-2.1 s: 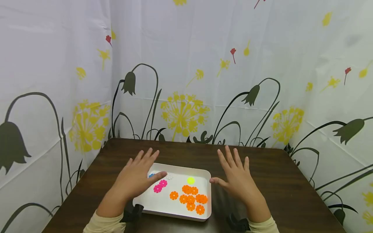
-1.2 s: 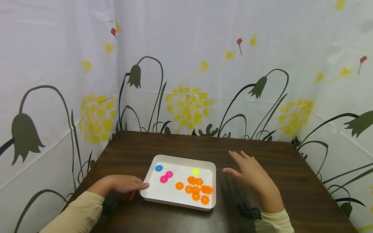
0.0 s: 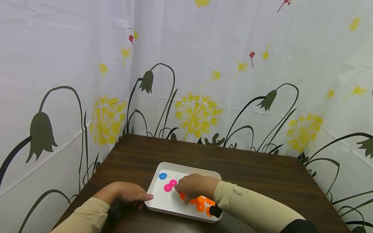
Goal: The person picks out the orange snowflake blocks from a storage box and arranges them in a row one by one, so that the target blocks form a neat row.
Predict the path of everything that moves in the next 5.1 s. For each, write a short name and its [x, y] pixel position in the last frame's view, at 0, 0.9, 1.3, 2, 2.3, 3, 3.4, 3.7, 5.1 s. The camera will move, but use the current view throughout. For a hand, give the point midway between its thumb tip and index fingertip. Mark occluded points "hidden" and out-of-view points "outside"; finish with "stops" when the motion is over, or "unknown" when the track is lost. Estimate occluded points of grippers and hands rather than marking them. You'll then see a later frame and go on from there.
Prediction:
orange snowflake block: [182, 195] [198, 170] [240, 159] [265, 162] [265, 160] [265, 156] [260, 157] [244, 173] [231, 187]
right hand: [176, 197] [188, 174] [228, 160] [256, 159] [253, 155] [252, 153] [245, 158] [233, 172] [211, 168]

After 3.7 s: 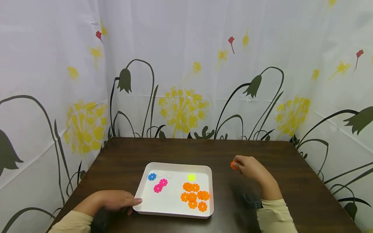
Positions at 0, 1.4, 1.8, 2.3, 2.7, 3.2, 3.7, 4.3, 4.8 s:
orange snowflake block: [234, 165] [223, 181] stops
orange snowflake block: [189, 187] [189, 187] [189, 187] [184, 183] [184, 164] [227, 150] [243, 145] [247, 144] [249, 145]
right hand: [224, 164] [202, 163] [180, 182] [177, 182] [177, 168] [217, 153] [232, 149] [238, 146] [236, 144]

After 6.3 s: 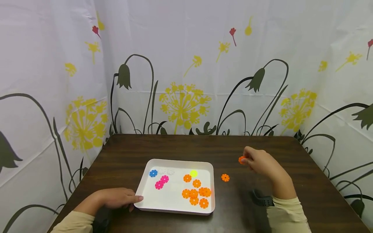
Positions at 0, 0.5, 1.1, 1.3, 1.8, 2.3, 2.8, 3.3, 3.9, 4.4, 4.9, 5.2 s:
orange snowflake block: [242, 160] [235, 175] [233, 178] stops
orange snowflake block: [187, 178] [187, 178] [187, 178] [187, 178] [185, 178] [182, 177] [180, 177] [198, 163] [233, 154] [241, 150] [256, 144] [256, 143]
right hand: [234, 161] [229, 173] [212, 164] [194, 163] [176, 180] [178, 179] [174, 180] [188, 167] [225, 158] [233, 152] [246, 141] [250, 141]

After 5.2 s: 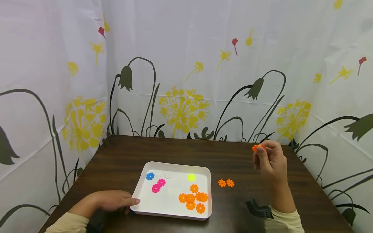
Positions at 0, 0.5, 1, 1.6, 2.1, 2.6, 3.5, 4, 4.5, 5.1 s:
orange snowflake block: [256, 148] [240, 178] [236, 181] stops
orange snowflake block: [194, 188] [194, 188] [194, 188] [194, 188] [194, 188] [195, 190] [194, 175] [193, 166] [213, 163] [225, 156]
right hand: [250, 146] [231, 176] [229, 180] [202, 155] [183, 183] [185, 184] [186, 184] [185, 169] [203, 167] [215, 157]

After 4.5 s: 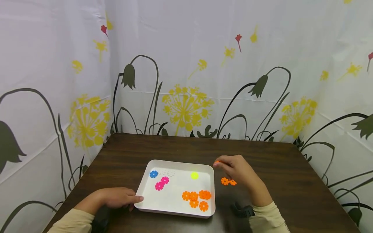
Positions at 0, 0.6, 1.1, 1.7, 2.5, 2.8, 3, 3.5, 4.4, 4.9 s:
orange snowflake block: [217, 162] [229, 154] [238, 152] [251, 153] [246, 179] stops
orange snowflake block: [207, 195] [207, 195] [207, 195] [207, 195] [207, 195] [207, 195] [207, 195] [207, 195] [210, 176] [213, 163]
right hand: [206, 166] [219, 156] [227, 151] [240, 152] [237, 176] [232, 159] [219, 145] [195, 186] [193, 172] [206, 167]

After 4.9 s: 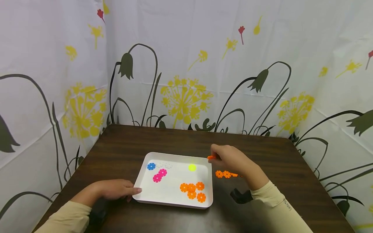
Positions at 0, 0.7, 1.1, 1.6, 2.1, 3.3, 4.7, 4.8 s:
orange snowflake block: [212, 157] [232, 163] [246, 159] [252, 172] [252, 174] [251, 175] [251, 175] hidden
orange snowflake block: [200, 186] [200, 186] [200, 186] [200, 186] [200, 186] [199, 186] [198, 171] [199, 165]
right hand: [205, 161] [224, 166] [234, 162] [243, 170] [239, 165] [190, 184] [190, 173] [191, 168]

